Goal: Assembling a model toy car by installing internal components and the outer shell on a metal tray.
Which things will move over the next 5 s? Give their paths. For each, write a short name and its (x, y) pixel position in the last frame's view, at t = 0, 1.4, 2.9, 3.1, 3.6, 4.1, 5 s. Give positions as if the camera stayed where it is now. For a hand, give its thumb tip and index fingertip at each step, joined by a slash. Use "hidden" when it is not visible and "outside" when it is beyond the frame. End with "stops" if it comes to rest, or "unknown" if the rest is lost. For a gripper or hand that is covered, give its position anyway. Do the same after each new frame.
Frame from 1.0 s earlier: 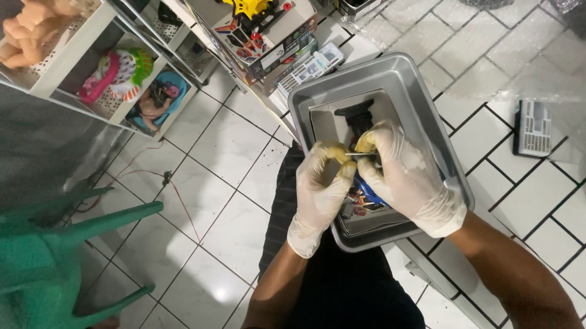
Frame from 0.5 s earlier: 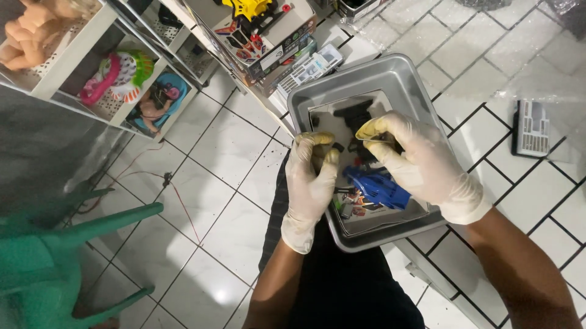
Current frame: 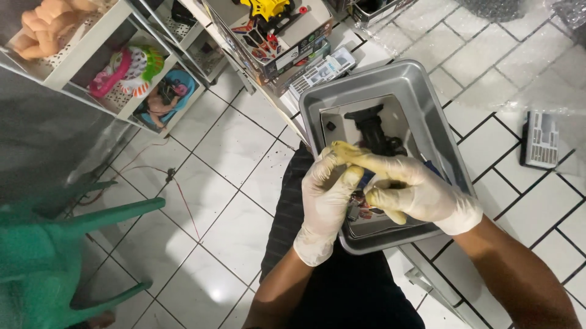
small black plastic car part: hidden (341, 178) (345, 164) (351, 167) (345, 163) (330, 157) (352, 157)
left hand: (360, 170)/(359, 159) (362, 186)/(359, 177) (363, 172)/(345, 157) (368, 177)/(351, 163) (357, 164)/(341, 168) (347, 161)/(344, 148) (347, 161)/(345, 156)
right hand: (369, 195)/(351, 154) (347, 209)/(352, 128) (361, 160)/(357, 157) (363, 161)/(367, 164) (358, 148)/(364, 154) (366, 144)/(362, 130) (355, 158)/(360, 151)

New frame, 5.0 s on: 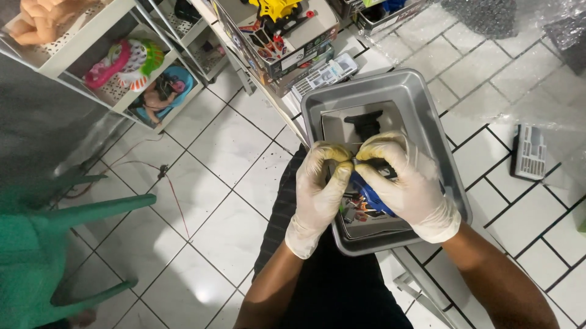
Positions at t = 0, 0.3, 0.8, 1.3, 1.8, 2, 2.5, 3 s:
thin metal axle rod: (353, 143) (357, 143) (354, 143) (355, 143) (365, 143) (362, 144) (362, 157) hidden
small black plastic car part: (353, 161) (352, 158) (352, 160) (343, 167) (340, 159) (346, 161) hidden hidden
black toy car chassis: (366, 127) (366, 127) (366, 127) (366, 127) (366, 127) (366, 127) (369, 147) (385, 154)
left hand: (348, 164)/(346, 160) (351, 163)/(346, 160) (351, 163)/(346, 160) (359, 162)/(352, 164) (345, 161)/(340, 154) (349, 164)/(346, 148) (351, 165)/(352, 152) (334, 156)/(341, 137)
right hand: (355, 162)/(361, 155) (358, 159)/(362, 157) (356, 160)/(361, 157) (368, 158)/(366, 154) (387, 149)/(387, 145) (376, 147)/(378, 143) (370, 157)/(377, 153) (376, 151)/(377, 146)

